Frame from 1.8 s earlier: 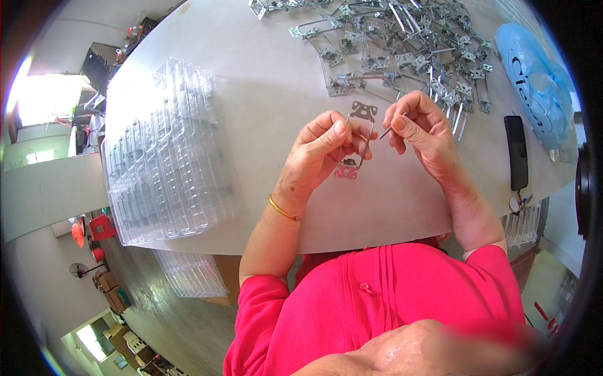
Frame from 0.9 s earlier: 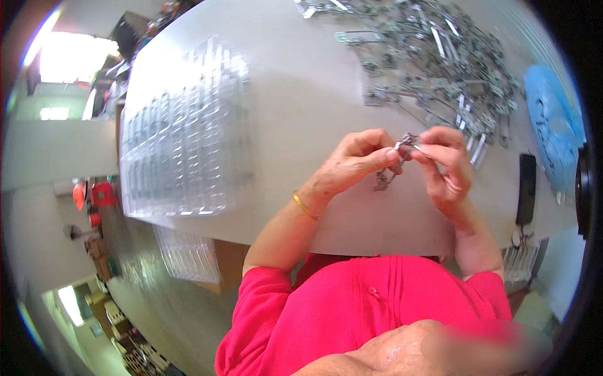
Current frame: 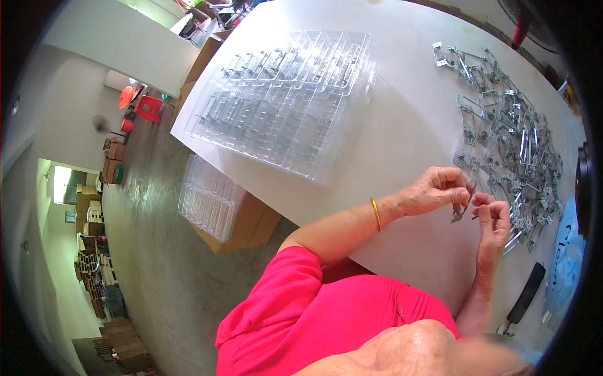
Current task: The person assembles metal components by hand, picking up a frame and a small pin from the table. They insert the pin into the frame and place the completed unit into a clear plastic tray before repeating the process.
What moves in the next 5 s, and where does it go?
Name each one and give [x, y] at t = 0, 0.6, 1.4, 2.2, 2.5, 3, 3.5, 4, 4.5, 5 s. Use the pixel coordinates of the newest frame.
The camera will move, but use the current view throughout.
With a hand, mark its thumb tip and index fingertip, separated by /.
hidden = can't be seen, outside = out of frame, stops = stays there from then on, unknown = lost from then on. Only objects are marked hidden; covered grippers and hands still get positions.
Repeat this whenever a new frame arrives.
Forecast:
metal frame with end plates: [464, 201] [467, 199] [457, 213] [456, 204] [458, 205] [455, 214] [452, 216] [455, 195] [458, 199] [459, 201]
small metal pin: [476, 216] hidden hidden [486, 205] [484, 206] [487, 209] [491, 211] [494, 214] [488, 210] [486, 214]
left hand: [467, 200]/[468, 201] [463, 180]/[465, 190] [459, 197]/[451, 210] [459, 187]/[452, 203] [460, 196]/[455, 209] [459, 199]/[448, 213] [455, 197]/[445, 211] [452, 176]/[446, 192] [456, 185]/[448, 198] [457, 188]/[450, 202]
right hand: [484, 208]/[486, 211] [480, 209]/[484, 212] [468, 219]/[478, 219] [486, 214]/[494, 213] [483, 213]/[491, 213] [477, 218]/[486, 214] [477, 217]/[484, 210] [485, 210]/[491, 204] [486, 213]/[495, 212] [483, 213]/[492, 213]

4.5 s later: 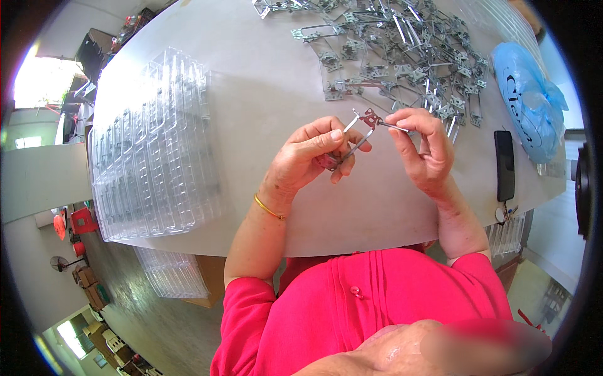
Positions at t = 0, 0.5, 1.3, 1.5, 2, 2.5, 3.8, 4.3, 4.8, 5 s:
metal frame with end plates: [350, 140] [352, 141] [353, 157] [349, 141] [352, 140] [356, 138] [358, 135] [358, 137] stops
small metal pin: [396, 127] [395, 133] [402, 137] [389, 121] [378, 128] hidden hidden [389, 138] [397, 109] [391, 116]
left hand: [336, 128]/[338, 146] [339, 131]/[343, 149] [334, 140]/[335, 160] [333, 133]/[335, 151] [349, 143]/[347, 140] [357, 152]/[352, 136] [352, 145]/[344, 131] [348, 145]/[338, 133] [357, 155]/[353, 140] [356, 155]/[353, 138]
right hand: [395, 131]/[403, 124] [391, 133]/[400, 128] [385, 133]/[388, 128] [389, 127]/[391, 120] [383, 136]/[385, 132] [381, 136]/[384, 136] [383, 142]/[385, 139] [385, 141]/[384, 138] [394, 121]/[397, 124] [387, 127]/[396, 127]

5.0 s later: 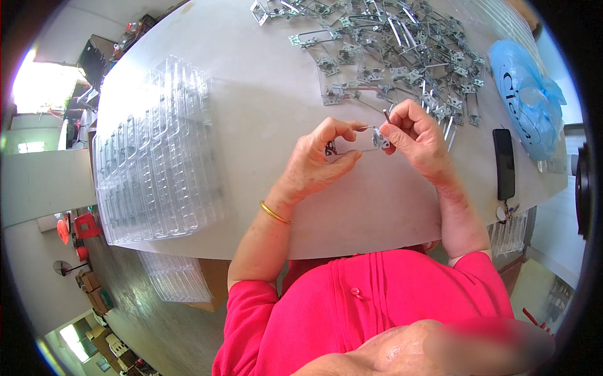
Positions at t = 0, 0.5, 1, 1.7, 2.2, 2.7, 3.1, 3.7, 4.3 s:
metal frame with end plates: [358, 142] [358, 141] [368, 138] [360, 152] [146, 237] [149, 199] [150, 196] stops
small metal pin: [387, 118] [383, 132] hidden hidden hidden [388, 123] [390, 122] [375, 142] [359, 164]
left hand: [354, 157]/[351, 141] [362, 150]/[349, 139] [366, 145]/[361, 143] [347, 162]/[341, 160] [144, 244]/[139, 238] [150, 220]/[148, 213] [153, 217]/[150, 217] [141, 220]/[136, 214] [324, 155]/[324, 148]
right hand: [384, 128]/[392, 128] [380, 133]/[387, 127] [383, 134]/[387, 131] [382, 130]/[386, 127] [380, 126]/[387, 128] [384, 126]/[391, 127] [386, 127]/[393, 127] [384, 132]/[391, 131] [364, 164]/[363, 157]

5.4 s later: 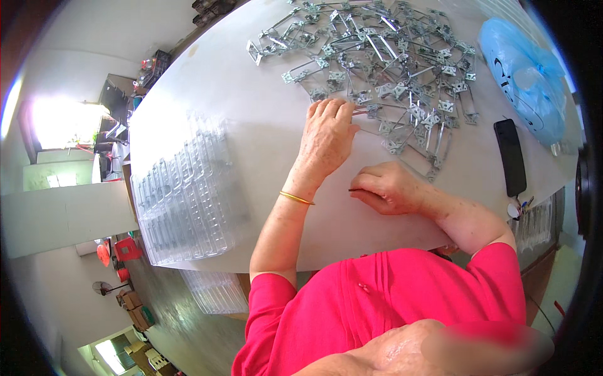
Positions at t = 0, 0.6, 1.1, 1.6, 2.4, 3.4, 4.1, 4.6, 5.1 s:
small metal pin: [355, 191] [354, 190] [355, 189] [386, 141] [388, 143] [394, 116] hidden hidden hidden
metal frame with end plates: [358, 111] [359, 110] [351, 101] [334, 120] [341, 141] [320, 157] [314, 156] stops
metal frame with end plates: [369, 125] [371, 125] [362, 114] [356, 125] [362, 150] [380, 131] [380, 137] stops
left hand: [355, 128]/[355, 108] [352, 118]/[352, 114] [340, 116]/[340, 110] [331, 129]/[329, 125] [346, 145]/[344, 140] [316, 148]/[317, 149] [312, 153]/[313, 153] [315, 153]/[314, 145] [318, 155]/[318, 135]
right hand: [358, 197]/[360, 190] [358, 196]/[360, 190] [358, 195]/[360, 190] [380, 154]/[382, 149] [381, 152]/[384, 149] [396, 120]/[400, 118] [502, 364]/[517, 344] unknown

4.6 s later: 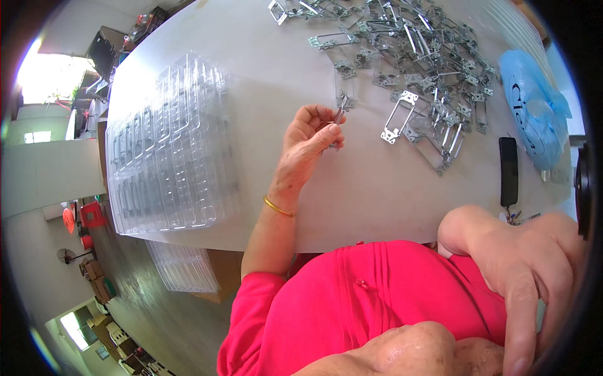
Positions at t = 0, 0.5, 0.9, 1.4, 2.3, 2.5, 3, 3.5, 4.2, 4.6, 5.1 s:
small metal pin: hidden hidden hidden hidden [333, 93] hidden hidden hidden [336, 93] [342, 70] [324, 94]
metal frame with end plates: [338, 120] [338, 122] [341, 121] [332, 120] [330, 126] [329, 127] [327, 128] [324, 131] [327, 132] [308, 123] [311, 123]
left hand: [335, 123]/[333, 115] [338, 126]/[337, 106] [340, 128]/[340, 106] [338, 125]/[337, 101] [331, 117]/[330, 105] [321, 113]/[328, 105] [316, 110]/[328, 105] [319, 111]/[328, 104] [316, 111]/[327, 107] [291, 108]/[302, 97] [298, 109]/[305, 104]

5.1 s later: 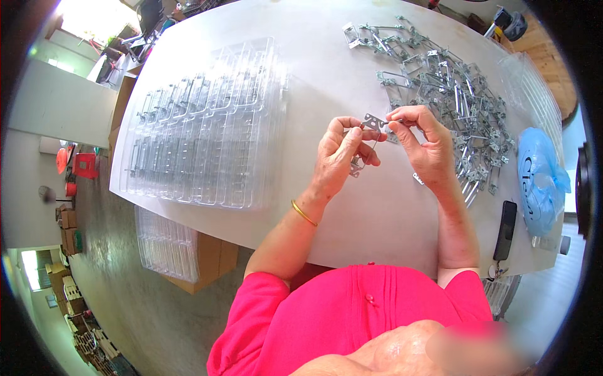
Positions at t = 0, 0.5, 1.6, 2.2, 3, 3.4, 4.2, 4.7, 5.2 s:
small metal pin: [387, 123] [386, 124] [386, 126] [381, 120] [379, 128] [364, 126] [388, 120] [392, 110] [388, 121]
metal frame with end plates: [364, 145] [364, 145] [368, 149] [360, 142] [363, 140] [339, 122] [370, 146] [364, 141] [363, 138]
left hand: [357, 128]/[362, 126] [359, 127]/[362, 128] [360, 128]/[367, 130] [352, 125]/[355, 124] [365, 136]/[363, 129] [331, 118]/[324, 93] [343, 121]/[358, 136] [352, 123]/[359, 135] [355, 126]/[360, 135]
right hand: [395, 124]/[398, 118] [394, 126]/[397, 122] [393, 131]/[394, 123] [397, 126]/[396, 123] [389, 136]/[393, 133] [371, 131]/[371, 135] [395, 126]/[402, 125] [403, 120]/[405, 120] [399, 127]/[403, 129]

